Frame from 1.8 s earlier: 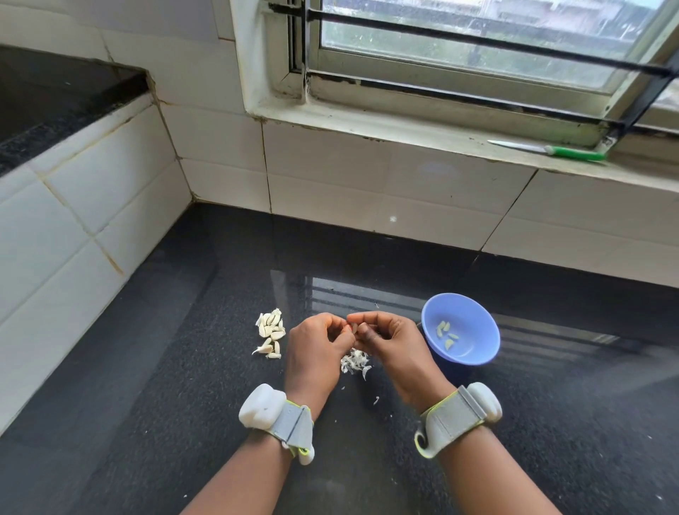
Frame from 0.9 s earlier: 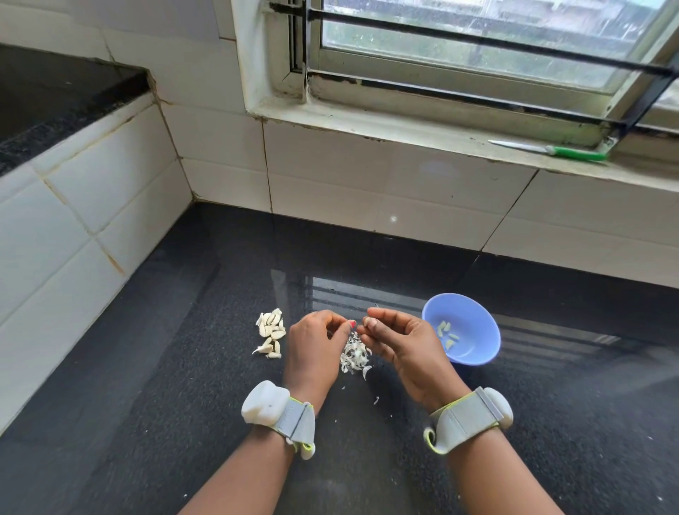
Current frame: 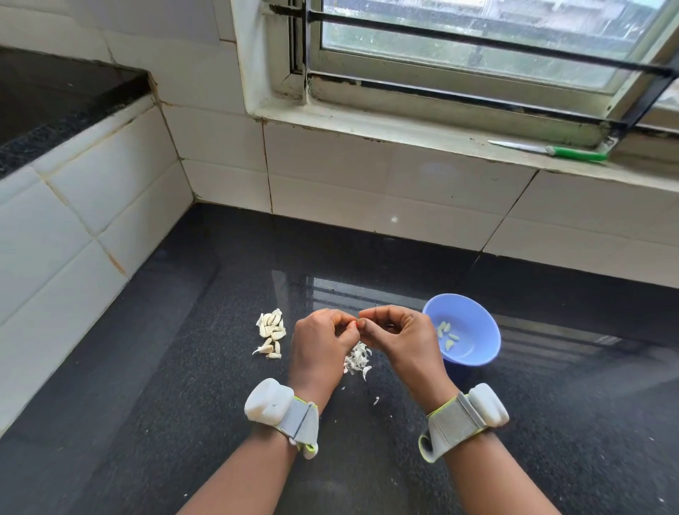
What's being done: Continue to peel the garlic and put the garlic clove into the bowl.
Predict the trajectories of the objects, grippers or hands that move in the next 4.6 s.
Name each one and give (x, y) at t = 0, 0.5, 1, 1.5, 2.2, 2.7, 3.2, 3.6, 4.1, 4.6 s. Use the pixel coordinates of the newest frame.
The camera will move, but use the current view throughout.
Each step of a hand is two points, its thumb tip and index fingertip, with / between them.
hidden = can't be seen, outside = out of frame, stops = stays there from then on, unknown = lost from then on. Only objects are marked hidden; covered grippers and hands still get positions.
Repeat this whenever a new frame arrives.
garlic clove: (358, 322) (363, 321) (360, 321) (361, 322) (369, 316) (372, 313) (366, 316) (364, 316) (357, 317) (376, 313)
left hand: (356, 321)/(357, 322) (358, 321)/(360, 321) (357, 320)/(358, 322) (356, 323)/(354, 326) (341, 316)/(343, 320) (361, 315)/(363, 310) (361, 318)/(363, 316) (357, 320)/(359, 321) (357, 315)/(354, 316) (340, 315)/(344, 316)
right hand: (357, 324)/(358, 315) (370, 321)/(365, 314) (367, 322)/(364, 316) (365, 322)/(361, 312) (371, 318)/(361, 313) (379, 313)/(367, 314) (372, 312)/(364, 317) (368, 313)/(363, 316) (361, 320)/(354, 313) (376, 315)/(365, 308)

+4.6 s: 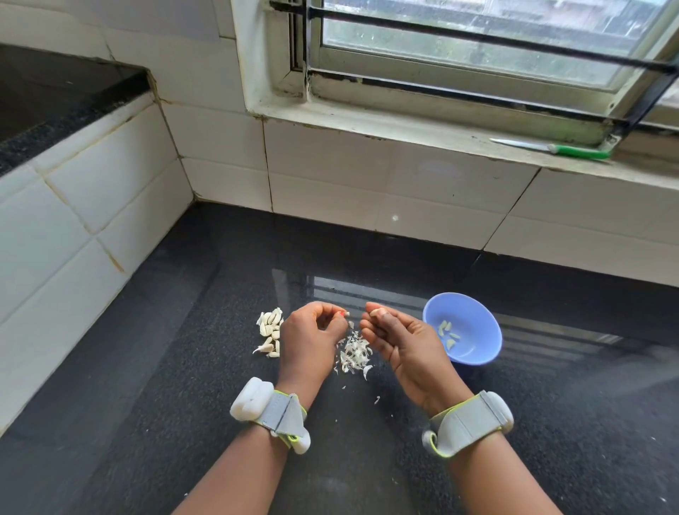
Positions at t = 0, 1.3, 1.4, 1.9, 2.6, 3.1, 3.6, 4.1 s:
garlic clove: (377, 312) (356, 318) (356, 318) (360, 320) (376, 315) (372, 319) (368, 317) (437, 303)
left hand: (341, 314)/(345, 315) (354, 321)/(356, 320) (354, 320)/(356, 320) (355, 317)/(356, 319) (353, 318)/(358, 314) (367, 318)/(366, 319) (364, 318)/(362, 321) (355, 327)/(354, 329)
right hand: (377, 314)/(366, 308) (357, 323)/(355, 315) (357, 321)/(356, 314) (369, 320)/(365, 310) (377, 321)/(371, 310) (373, 325)/(369, 310) (369, 324)/(368, 310) (435, 303)/(437, 292)

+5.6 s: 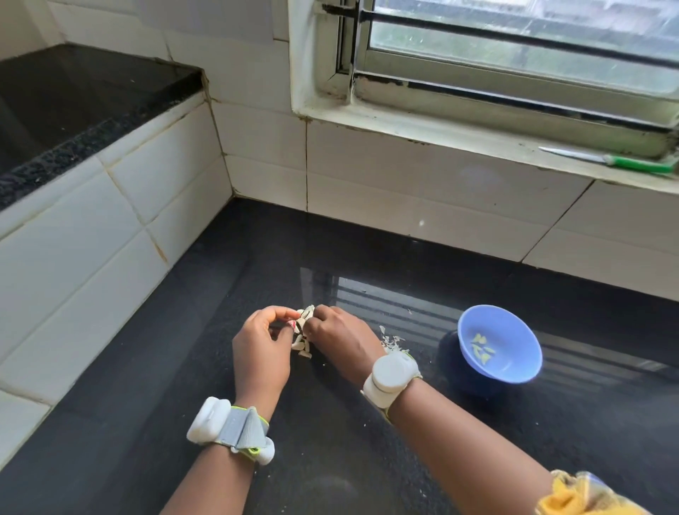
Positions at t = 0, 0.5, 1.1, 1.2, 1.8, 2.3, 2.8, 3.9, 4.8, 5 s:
garlic clove: (302, 322) (314, 320) (337, 320) (336, 321) (320, 340) (317, 335) (332, 323) (362, 336) (373, 334) (375, 333)
left hand: (288, 326)/(299, 317) (309, 322)/(310, 312) (311, 333)/(317, 323) (311, 342)/(317, 335) (317, 332)/(320, 335) (304, 328)/(314, 334) (310, 329)/(318, 337) (351, 320)/(354, 326) (328, 321)/(329, 323) (337, 323)/(334, 316)
right hand: (317, 333)/(318, 333) (315, 324)/(312, 327) (338, 322)/(332, 317) (335, 325)/(330, 319) (317, 341)/(315, 337) (319, 334)/(316, 331) (337, 324)/(333, 319) (368, 337)/(369, 356) (376, 335)/(373, 331) (379, 329)/(378, 333)

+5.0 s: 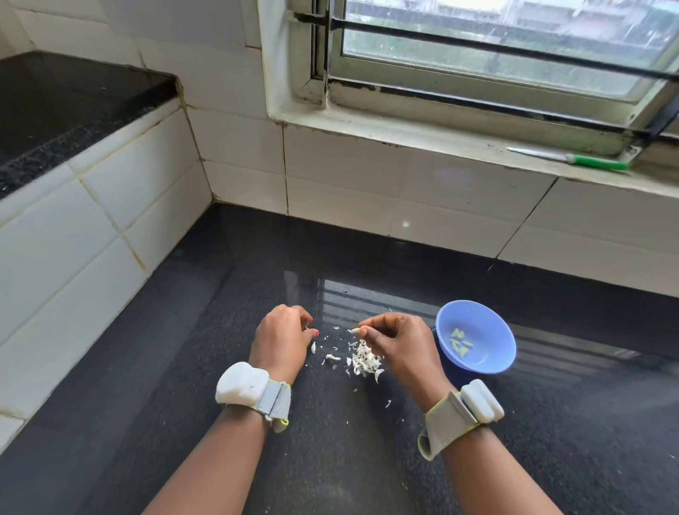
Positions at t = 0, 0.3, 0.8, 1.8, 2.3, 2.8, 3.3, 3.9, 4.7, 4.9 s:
garlic clove: (354, 331) (361, 324) (361, 324) (372, 320) (369, 324) (366, 320) (364, 319) (363, 318) (382, 319) (376, 321)
left hand: (317, 323)/(314, 317) (360, 321)/(356, 321) (356, 320)/(357, 320) (350, 321)/(353, 334) (366, 324)/(370, 326) (366, 319)/(366, 319) (363, 319)/(364, 322) (363, 318)/(365, 321) (370, 324)/(366, 329) (374, 319)/(373, 319)
right hand: (358, 328)/(358, 331) (360, 322)/(360, 332) (364, 321)/(363, 326) (373, 321)/(368, 315) (371, 328)/(368, 319) (368, 321)/(365, 322) (368, 321)/(369, 317) (367, 320)/(362, 315) (388, 319)/(381, 316) (381, 323)/(376, 319)

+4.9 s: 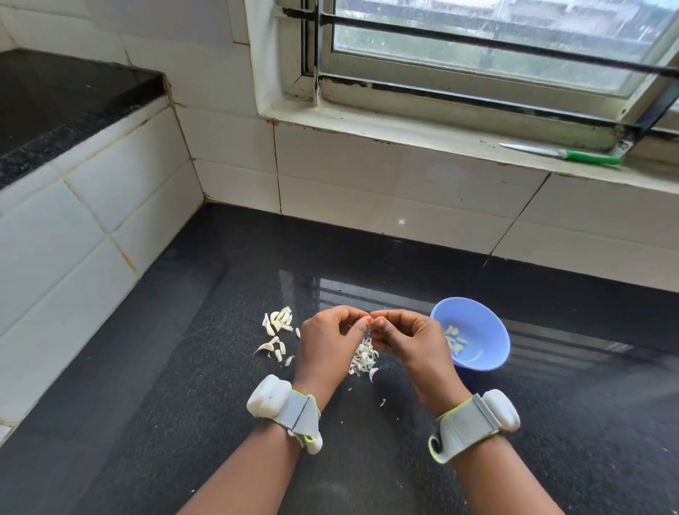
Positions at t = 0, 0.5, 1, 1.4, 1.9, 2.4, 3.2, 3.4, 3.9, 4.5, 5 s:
garlic clove: (370, 320) (369, 321) (363, 318) (364, 316) (381, 314) (383, 325) (383, 339) (380, 335) (371, 335) (396, 322) (463, 331)
left hand: (368, 317)/(367, 318) (369, 320)/(366, 321) (360, 317)/(359, 320) (361, 314)/(360, 316) (353, 319)/(354, 326) (345, 332)/(360, 328) (365, 329)/(366, 318) (348, 331)/(374, 313) (355, 327)/(376, 302) (366, 333)/(366, 310) (366, 339)/(362, 294)
right hand: (375, 322)/(370, 317) (369, 323)/(367, 318) (365, 320)/(361, 313) (366, 319)/(362, 311) (382, 314)/(374, 306) (390, 311)/(377, 305) (393, 315)/(382, 311) (392, 327)/(387, 310) (373, 332)/(399, 291) (405, 319)/(429, 291) (472, 330)/(473, 314)

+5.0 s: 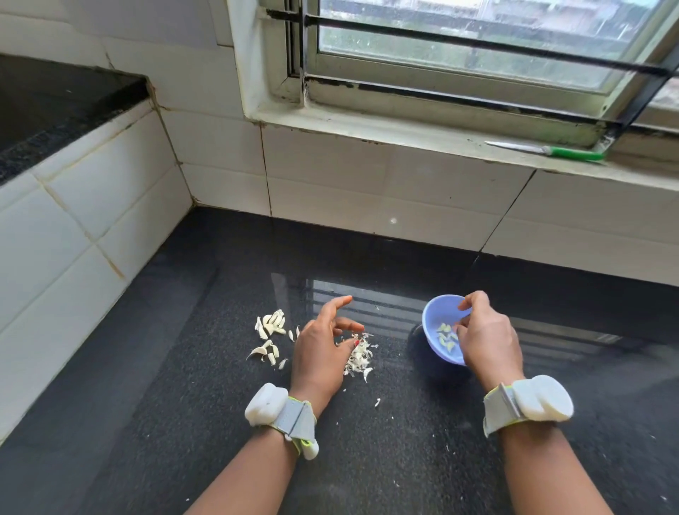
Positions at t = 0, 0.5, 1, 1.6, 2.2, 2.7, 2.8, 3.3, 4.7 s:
garlic clove: hidden hidden hidden hidden hidden (320, 327) (324, 328) (333, 330) (341, 317)
left hand: (359, 339)/(353, 295) (365, 330)/(348, 296) (292, 317)/(307, 309) (248, 322)/(260, 304) (238, 316)/(247, 303) (317, 321)/(321, 324) (320, 321)/(325, 327) (327, 325)/(336, 330) (329, 317)/(336, 315)
right hand: (464, 327)/(464, 311) (360, 336)/(359, 329) (361, 342)/(344, 337) (303, 325)/(292, 323) (251, 339)/(258, 340) (319, 328)/(317, 323) (322, 329)/(321, 326) (335, 333)/(333, 326) (341, 323)/(336, 312)

